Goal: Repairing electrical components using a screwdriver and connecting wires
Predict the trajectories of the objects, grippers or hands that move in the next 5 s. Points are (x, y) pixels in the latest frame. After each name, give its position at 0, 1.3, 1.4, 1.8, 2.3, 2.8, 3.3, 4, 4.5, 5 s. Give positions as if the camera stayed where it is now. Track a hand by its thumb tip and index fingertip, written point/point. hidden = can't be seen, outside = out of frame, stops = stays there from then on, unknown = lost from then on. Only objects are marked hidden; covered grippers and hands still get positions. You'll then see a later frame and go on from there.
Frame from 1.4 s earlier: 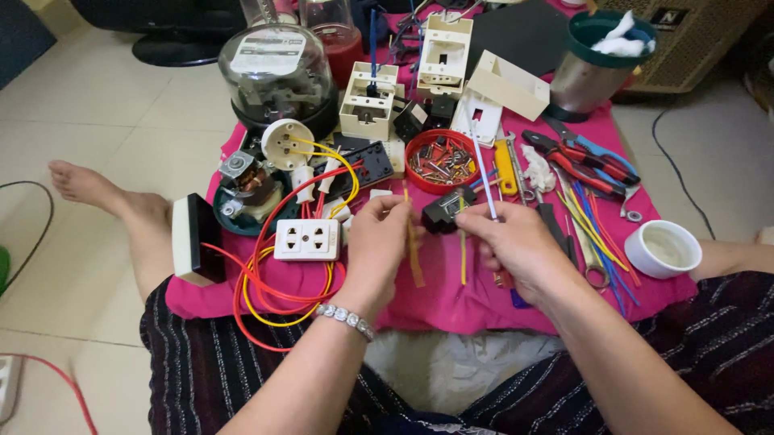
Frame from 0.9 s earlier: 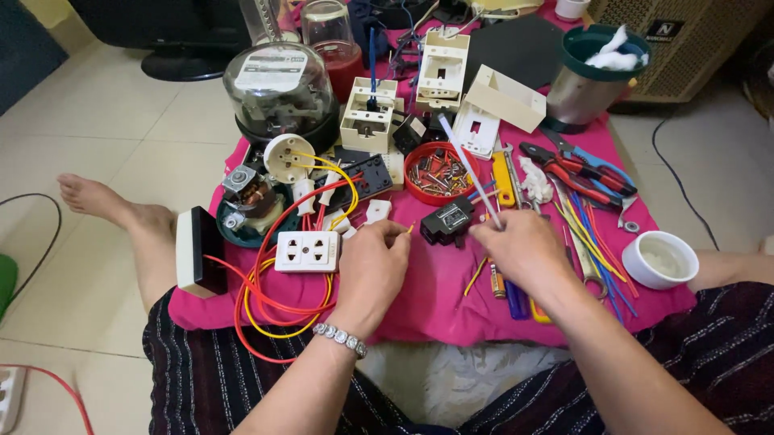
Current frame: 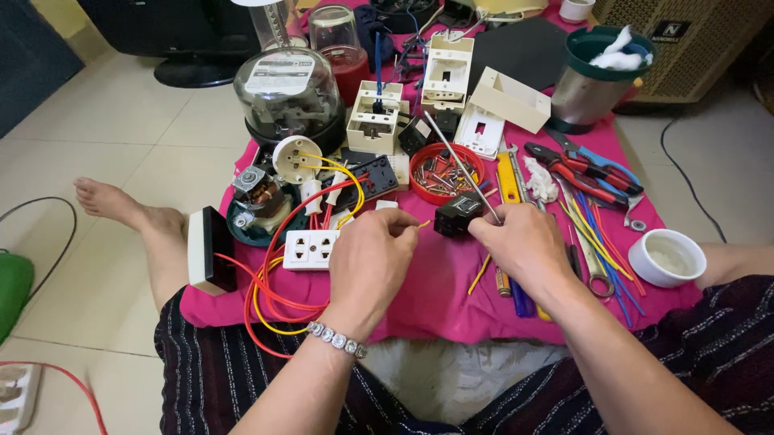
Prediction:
long screwdriver with red handle: (493, 214) (484, 217) (483, 218) (490, 213) (486, 217) (482, 216) (514, 251) (523, 299) (519, 293) (515, 283)
black circuit breaker: (458, 214) (449, 219) (448, 220) (445, 218) (443, 220) (443, 213) (445, 210) stops
short yellow wire: (420, 226) (414, 221) (414, 220) (382, 240) (382, 240) (377, 216) (377, 217) (384, 221) stops
left hand: (408, 235)/(416, 231) (402, 229)/(404, 225) (406, 223)/(405, 217) (450, 240)/(439, 245) (401, 216)/(414, 201) (409, 199)/(424, 201) (412, 204)/(427, 198) (418, 208)/(429, 201) (421, 209)/(431, 203) (417, 208)/(429, 209)
right hand: (477, 229)/(480, 235) (464, 234)/(468, 243) (461, 233)/(466, 245) (465, 231)/(470, 243) (462, 235)/(466, 243) (456, 229)/(462, 237) (528, 291)/(510, 260) (540, 341)/(523, 301) (534, 332)/(523, 296) (538, 325)/(521, 283)

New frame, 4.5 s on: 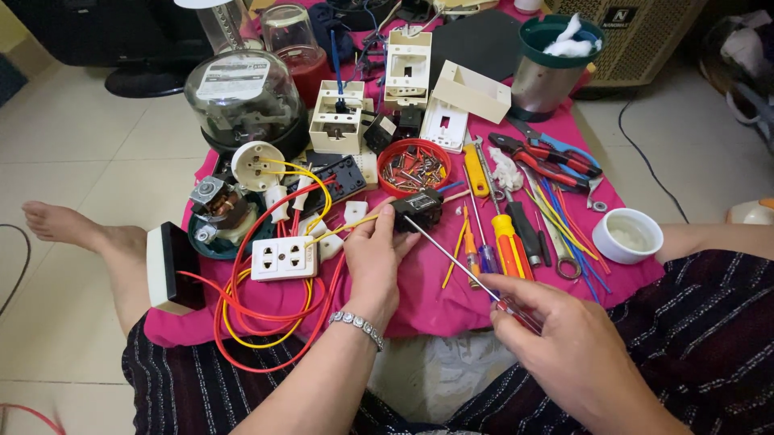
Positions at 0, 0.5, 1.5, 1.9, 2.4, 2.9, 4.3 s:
right hand: (500, 323)/(489, 289) (503, 316)/(485, 276) (500, 308)/(483, 285) (510, 293)/(478, 284) (506, 288)/(497, 326) (502, 294)/(486, 315) (493, 301)/(479, 290)

